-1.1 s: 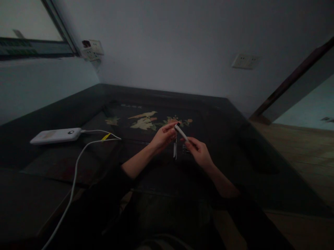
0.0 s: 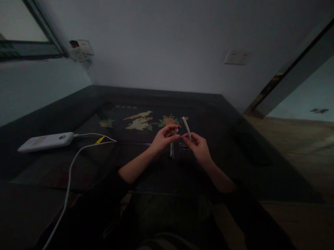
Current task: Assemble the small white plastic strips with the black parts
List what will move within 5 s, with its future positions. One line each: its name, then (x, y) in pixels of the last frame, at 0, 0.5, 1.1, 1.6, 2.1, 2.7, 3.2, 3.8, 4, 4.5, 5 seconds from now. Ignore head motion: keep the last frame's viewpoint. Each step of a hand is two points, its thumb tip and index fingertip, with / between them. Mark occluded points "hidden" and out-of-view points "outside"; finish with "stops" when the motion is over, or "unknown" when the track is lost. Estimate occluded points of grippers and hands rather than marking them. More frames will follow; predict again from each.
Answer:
slim white brush: (189, 135) (193, 145) (198, 146) (199, 141) (199, 139) (200, 140) (198, 141) (198, 141) (198, 141) (196, 135) (184, 135)
small green and black part: (176, 131) (182, 137) (185, 138) (185, 137) (184, 137) (184, 137) (184, 138) (185, 138) (185, 138) (181, 133) (170, 123)
left hand: (180, 137)/(179, 127) (185, 144)/(184, 134) (182, 135)/(183, 137) (182, 135)/(179, 139) (181, 134)/(178, 138) (181, 135)/(187, 138) (181, 136)/(187, 139) (183, 138)/(188, 138) (183, 138)/(188, 139) (178, 131)/(182, 133) (168, 123)/(171, 125)
right hand: (183, 138)/(182, 138) (185, 143)/(181, 141) (187, 141)/(184, 139) (187, 139)/(187, 137) (188, 138)/(187, 136) (186, 140)/(185, 137) (187, 140)/(184, 139) (186, 141)/(183, 139) (186, 140)/(183, 139) (187, 137)/(186, 132) (183, 139)/(179, 134)

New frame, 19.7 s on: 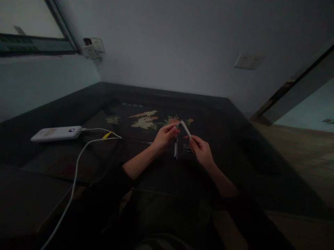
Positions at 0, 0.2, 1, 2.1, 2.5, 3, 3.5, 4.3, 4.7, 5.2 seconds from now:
slim white brush: (190, 136) (187, 139) (188, 138) (190, 137) (200, 131) (202, 138) (201, 138) (200, 139) (201, 140) (197, 143)
small green and black part: (178, 125) (177, 126) (177, 127) (177, 126) (177, 124) (175, 128) (179, 136) (181, 140) (180, 128) (180, 128)
left hand: (177, 128)/(180, 124) (177, 127)/(180, 124) (177, 127)/(180, 125) (176, 128)/(179, 124) (173, 123)/(180, 123) (171, 123)/(180, 131) (175, 132)/(185, 140) (176, 137)/(187, 142) (178, 131)/(183, 127) (181, 133)/(182, 126)
right hand: (188, 140)/(184, 140) (187, 141)/(182, 140) (187, 141)/(182, 140) (188, 139)/(184, 139) (196, 134)/(193, 130) (200, 132)/(196, 132) (200, 133)/(197, 132) (199, 133)/(196, 129) (199, 134)/(198, 129) (196, 138)/(198, 129)

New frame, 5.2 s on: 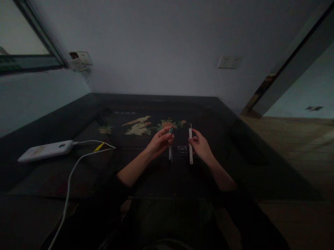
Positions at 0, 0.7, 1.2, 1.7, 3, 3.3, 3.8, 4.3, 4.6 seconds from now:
slim white brush: (190, 144) (193, 147) (199, 152) (198, 154) (199, 159) stops
small green and black part: (171, 131) (171, 133) (178, 139) (180, 140) (181, 141) (180, 142) (180, 142) (182, 146) (181, 147)
left hand: (171, 135)/(173, 128) (173, 136)/(172, 129) (178, 142)/(178, 140) (180, 143)/(178, 145) (180, 142)/(177, 146) (179, 142)/(177, 148) (177, 141)/(177, 146) (181, 155)/(180, 144) (181, 157)/(180, 145)
right hand: (188, 139)/(189, 130) (190, 143)/(191, 132) (195, 147)/(193, 135) (194, 149)/(192, 139) (184, 142)/(184, 140) (183, 143)/(183, 142) (184, 144)/(184, 143) (186, 147)/(186, 145) (185, 147)/(184, 146)

